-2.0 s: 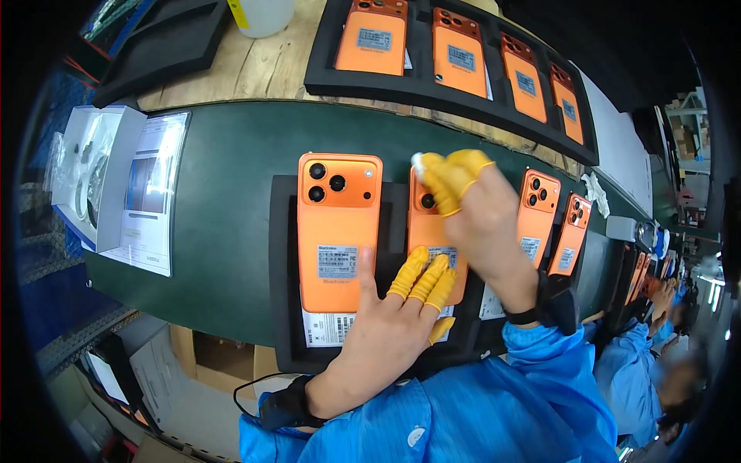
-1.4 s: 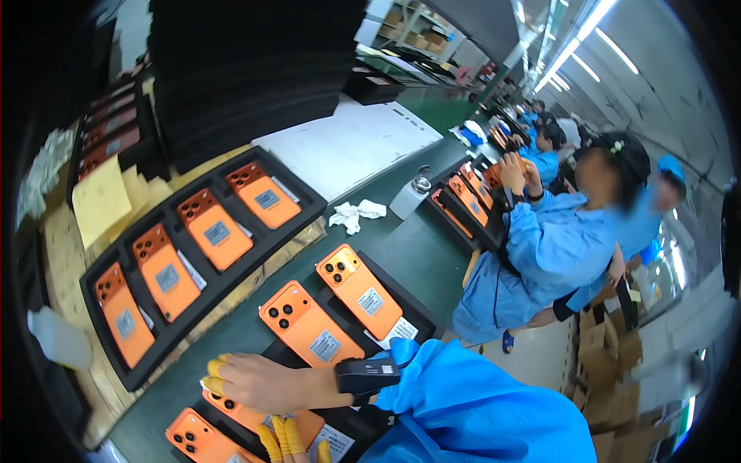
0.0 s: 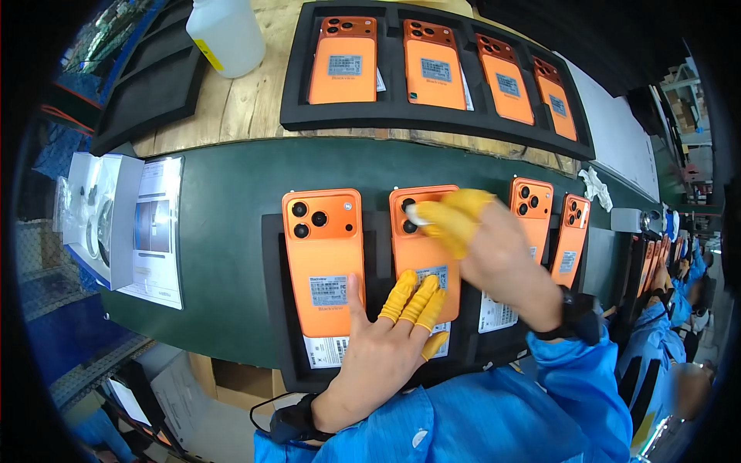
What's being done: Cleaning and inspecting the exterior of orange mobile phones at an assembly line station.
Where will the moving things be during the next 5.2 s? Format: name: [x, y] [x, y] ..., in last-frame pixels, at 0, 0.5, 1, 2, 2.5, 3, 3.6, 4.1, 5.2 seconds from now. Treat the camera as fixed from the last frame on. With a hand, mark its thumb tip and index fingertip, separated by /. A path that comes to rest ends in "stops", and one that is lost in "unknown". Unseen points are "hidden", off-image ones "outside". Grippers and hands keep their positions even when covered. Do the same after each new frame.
small white cleaning wipe: [415, 214] [452, 189] hidden hidden [459, 216] [304, 221] [312, 192] [334, 216] [332, 150]
left hand: [438, 336]/[432, 297] [437, 337]/[431, 298] [413, 328]/[408, 283] [407, 328]/[414, 308] [394, 336]/[393, 311] [382, 334]/[366, 299] [386, 336]/[374, 302] stops
right hand: [456, 227]/[434, 202] [466, 205]/[463, 191] [428, 276]/[435, 254] [421, 291]/[425, 268] [460, 235]/[464, 209] [357, 232]/[321, 208] [344, 218]/[321, 194] [352, 228]/[337, 209] [348, 140]/[332, 120]

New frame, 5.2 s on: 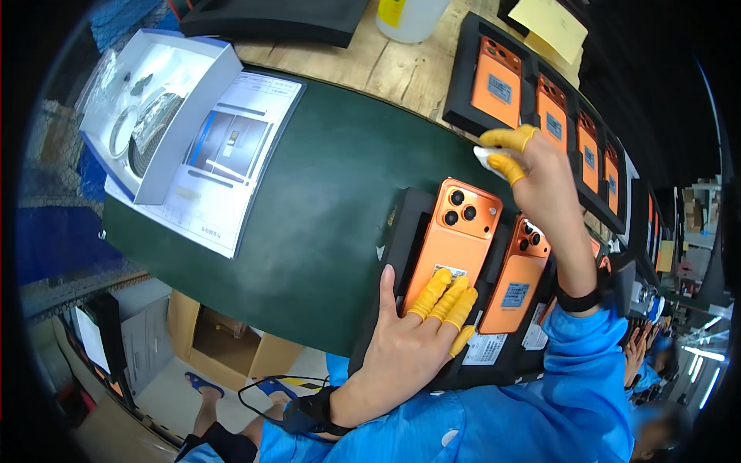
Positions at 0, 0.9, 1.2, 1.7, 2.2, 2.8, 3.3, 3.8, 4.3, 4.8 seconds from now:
small white cleaning wipe: [484, 156] [463, 225] [468, 236] [461, 235] [451, 238] [515, 187] [440, 193] [501, 196] [496, 196] [458, 174]
left hand: [457, 334]/[460, 298] [456, 329]/[456, 297] [457, 328]/[457, 296] [457, 329]/[457, 300] [459, 330]/[459, 298] [458, 338]/[461, 302] [453, 339]/[459, 305] [454, 326]/[456, 292] [451, 326]/[455, 293] [446, 319]/[450, 286]
right hand: [502, 156]/[497, 134] [478, 242]/[476, 219] [492, 256]/[475, 233] [474, 269]/[463, 233] [466, 267]/[461, 236] [528, 203]/[527, 178] [472, 196]/[472, 178] [516, 220]/[510, 202] [515, 218]/[507, 208] [488, 192]/[475, 175]

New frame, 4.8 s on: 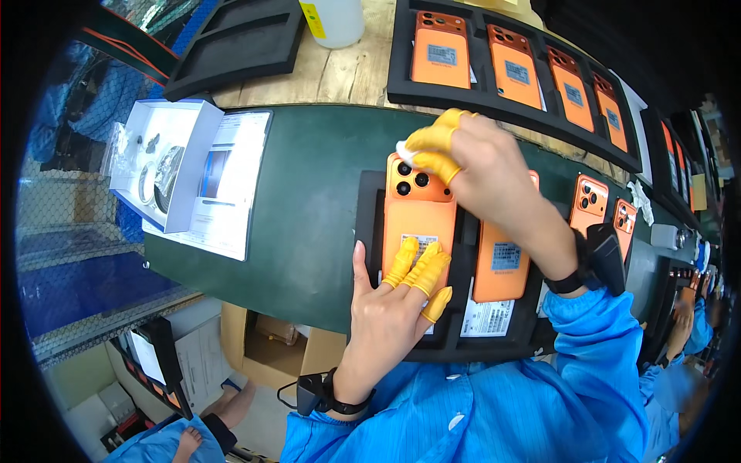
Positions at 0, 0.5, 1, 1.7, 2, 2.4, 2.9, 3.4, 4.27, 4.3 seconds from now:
small white cleaning wipe: [405, 150] [424, 157] [470, 210] [613, 263] [633, 291] [631, 308] [649, 297] [635, 305] [629, 298] [629, 296]
black foam tray of orange phones: [537, 272] [537, 272] [537, 272] [537, 272] [537, 272] [539, 279] [543, 291] [553, 282] [548, 260] [550, 259]
left hand: [438, 293]/[433, 259] [442, 297]/[437, 263] [441, 295]/[436, 262] [305, 306]/[296, 286] [325, 315]/[313, 295] [336, 319]/[319, 295] [302, 315]/[303, 283] [299, 313]/[298, 288] [286, 287]/[271, 279] [290, 283]/[274, 275]
right hand: [445, 159]/[421, 146] [449, 181]/[445, 163] [488, 227]/[487, 211] [615, 265]/[619, 251] [635, 295]/[637, 282] [634, 314]/[633, 297] [646, 306]/[645, 287] [640, 309]/[639, 293] [633, 297]/[631, 287] [634, 296]/[632, 285]

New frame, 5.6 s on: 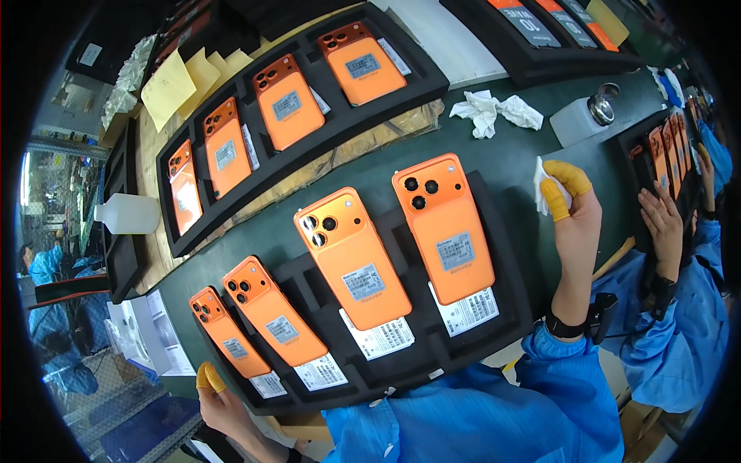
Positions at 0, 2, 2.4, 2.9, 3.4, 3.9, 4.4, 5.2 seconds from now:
small white cleaning wipe: [541, 186] [530, 165] stops
black foam tray of orange phones: [324, 301] outside [540, 20] stops
black foam tray of orange phones: [257, 130] [257, 130] [257, 130] [257, 130] [257, 130] [268, 159] [300, 320] [296, 324]
orange phone: [287, 103] [287, 103] [287, 103] [287, 103] [287, 103] [287, 103] [287, 103] [328, 292]
orange phone: [361, 64] [361, 64] [361, 64] [361, 64] [361, 64] [361, 64] [361, 64] [391, 262]
left hand: [210, 374]/[201, 368] [296, 13]/[316, 13] [392, 16]/[393, 19] [387, 30]/[389, 19] [181, 236]/[162, 230] [177, 262]/[166, 250] [225, 395]/[210, 389] [359, 332]/[309, 290]
right hand: [545, 185]/[547, 169] [648, 44]/[636, 36] [646, 55]/[632, 56] [670, 62]/[672, 64] [442, 110]/[443, 86] [449, 151]/[439, 122] [486, 339]/[479, 319] [386, 305]/[396, 265]

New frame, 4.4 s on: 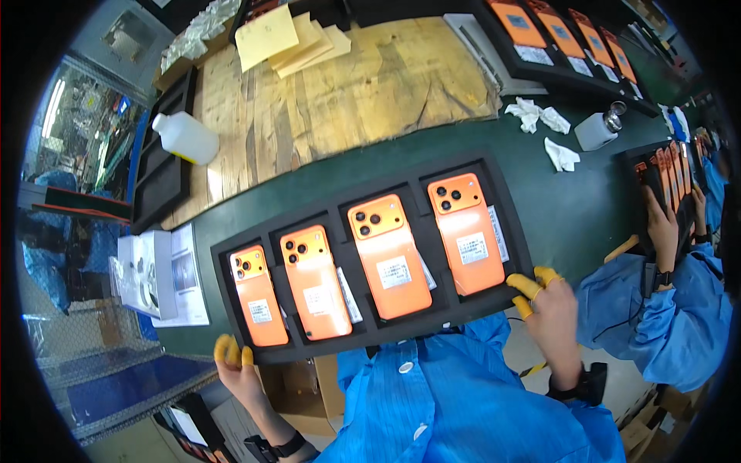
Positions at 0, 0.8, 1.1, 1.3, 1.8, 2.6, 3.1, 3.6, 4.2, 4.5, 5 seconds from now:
orange phone: [390, 257] [385, 254] [365, 264] [341, 285] [417, 242] [394, 224] [392, 225] [393, 234] [400, 253] [395, 265] [398, 262]
orange phone: [467, 235] [453, 225] [462, 237] [487, 250] [431, 241] [407, 223] [404, 225] [406, 234] [416, 252] [410, 263] [413, 261]
left hand: [238, 348]/[223, 339] [414, 283]/[383, 229] [377, 279]/[325, 232] [334, 315]/[312, 244] [429, 278]/[377, 193] [400, 246]/[368, 180] [418, 282]/[378, 206] [423, 298]/[383, 211] [413, 295]/[366, 188] [411, 300]/[382, 204] [396, 257]/[402, 219]
right hand: [525, 299]/[524, 274] [445, 257]/[458, 222] [457, 261]/[481, 206] [484, 274]/[486, 198] [425, 263]/[427, 187] [388, 216]/[401, 165] [389, 221]/[407, 168] [394, 242]/[409, 176] [402, 298]/[391, 197] [406, 298]/[390, 215] [400, 291]/[381, 259]

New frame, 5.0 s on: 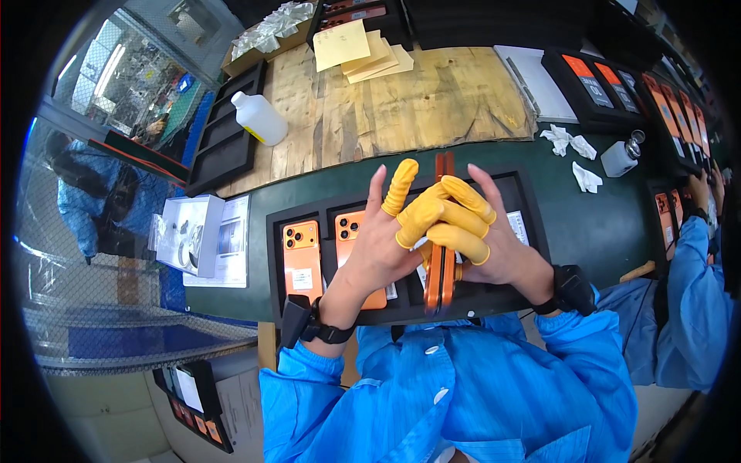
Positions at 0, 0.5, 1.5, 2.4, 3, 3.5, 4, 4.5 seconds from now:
orange phone: [435, 237] [422, 252] [430, 296] [443, 296] [389, 185] [408, 184] [413, 190] [440, 216]
orange phone: [448, 237] [435, 252] [441, 297] [452, 294] [401, 174] [416, 178] [423, 183] [452, 214]
left hand: [433, 237]/[444, 196] [419, 248]/[434, 244] [429, 277]/[444, 275] [439, 283]/[457, 287] [400, 179]/[415, 166] [420, 178]/[432, 178] [389, 163]/[435, 177] [462, 241]/[441, 207]
right hand: [433, 265]/[424, 225] [443, 271]/[415, 277] [437, 231]/[426, 241] [447, 241]/[428, 239] [440, 270]/[449, 188] [444, 259]/[454, 198] [452, 236]/[463, 193] [456, 267]/[464, 210]

